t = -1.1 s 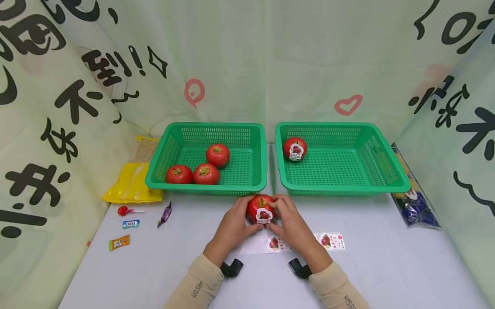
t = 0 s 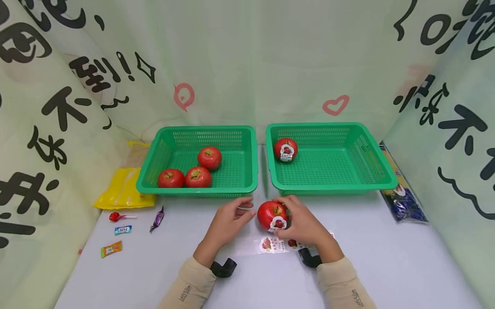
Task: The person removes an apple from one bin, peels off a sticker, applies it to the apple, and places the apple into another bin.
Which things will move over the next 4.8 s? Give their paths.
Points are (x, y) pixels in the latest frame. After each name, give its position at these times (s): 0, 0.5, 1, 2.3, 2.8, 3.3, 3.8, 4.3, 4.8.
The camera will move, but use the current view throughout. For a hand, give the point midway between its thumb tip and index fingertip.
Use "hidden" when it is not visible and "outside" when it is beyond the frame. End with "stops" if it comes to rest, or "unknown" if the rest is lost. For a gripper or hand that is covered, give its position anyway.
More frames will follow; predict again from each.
red apple: (271, 215) (297, 216) (310, 205) (309, 150) stops
left hand: (263, 203) (286, 172) (288, 173) (289, 174) (288, 173) (285, 195) (183, 187) (166, 182) (165, 182)
right hand: (280, 213) (307, 215) (318, 202) (312, 149) (303, 166) (295, 200) (289, 211) (282, 213) (218, 155)

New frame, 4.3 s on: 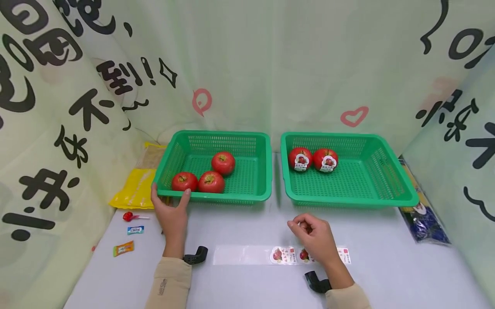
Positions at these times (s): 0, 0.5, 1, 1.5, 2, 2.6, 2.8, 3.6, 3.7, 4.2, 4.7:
red apple: (224, 164) (224, 164) (223, 165) (237, 171) (270, 192) (278, 221) (277, 220) (275, 214) stops
left hand: (179, 185) (179, 184) (179, 185) (179, 185) (179, 186) (195, 202) (228, 217) (238, 235) stops
right hand: (295, 223) (232, 160) (226, 167) (240, 172) (275, 191) (282, 219) (281, 217) (290, 218) (290, 226) (278, 252) (279, 253)

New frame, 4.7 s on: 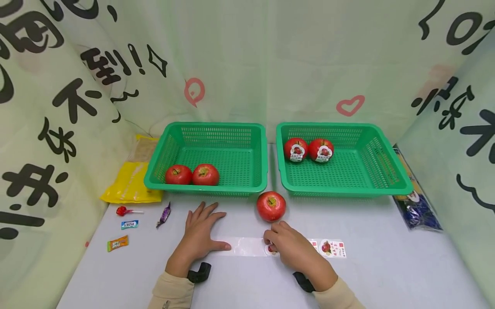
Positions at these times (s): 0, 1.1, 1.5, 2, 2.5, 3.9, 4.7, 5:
white fruit sticker: (273, 248) (292, 247) (301, 239) (277, 227) (276, 222) (273, 219) (273, 217) (274, 215)
left hand: (235, 228) (235, 228) (236, 228) (237, 230) (264, 207) (272, 203) stops
right hand: (276, 244) (295, 242) (306, 228) (286, 218) (283, 209) (282, 206) (281, 209) (281, 211)

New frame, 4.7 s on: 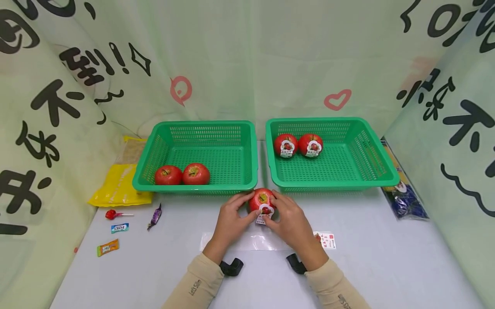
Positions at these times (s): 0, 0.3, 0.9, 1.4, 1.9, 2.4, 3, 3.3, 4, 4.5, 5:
red apple: (262, 203) (262, 203) (262, 203) (262, 203) (262, 203) (262, 204) (262, 204) (262, 203) (266, 210) (284, 216) (330, 188)
white fruit sticker: (264, 214) (265, 212) (266, 212) (265, 211) (265, 211) (265, 211) (264, 211) (265, 212) (267, 218) (289, 226) (338, 199)
left hand: (264, 200) (264, 201) (266, 203) (265, 205) (265, 205) (264, 206) (265, 206) (265, 206) (264, 209) (277, 183) (289, 169)
right hand: (272, 206) (273, 208) (274, 209) (276, 208) (276, 210) (276, 210) (276, 210) (275, 209) (275, 210) (289, 214) (338, 185)

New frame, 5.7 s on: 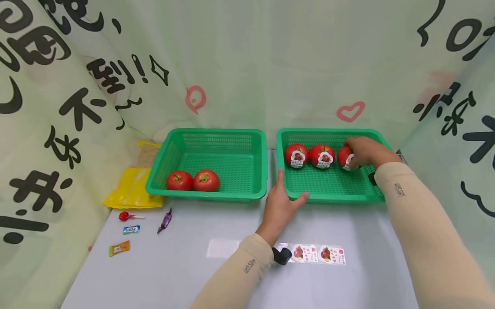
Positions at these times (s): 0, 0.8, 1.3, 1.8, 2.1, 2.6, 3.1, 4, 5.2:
red apple: (206, 181) (206, 181) (206, 181) (206, 181) (206, 181) (206, 181) (206, 181) (222, 180) (268, 221)
left hand: (299, 179) (300, 180) (300, 192) (192, 188) (173, 184) (172, 184) (172, 183) (173, 183) (196, 202)
right hand: (352, 155) (350, 154) (322, 191) (289, 221) (286, 229) (263, 217) (210, 173) (226, 178) (277, 218)

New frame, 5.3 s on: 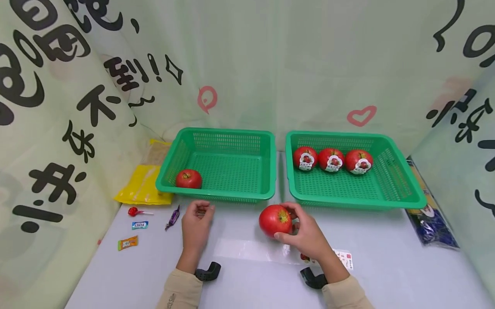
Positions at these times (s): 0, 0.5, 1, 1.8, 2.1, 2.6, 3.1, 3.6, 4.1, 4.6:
sticker backing strip: (283, 253) (283, 253) (278, 254) (252, 243) (253, 246) (250, 254) stops
left hand: (219, 204) (248, 230) (244, 229) (227, 226) (240, 232) stops
right hand: (283, 217) (283, 211) (283, 213) (287, 246) (284, 246) (276, 253) (276, 255) (276, 257) (276, 257) (294, 241)

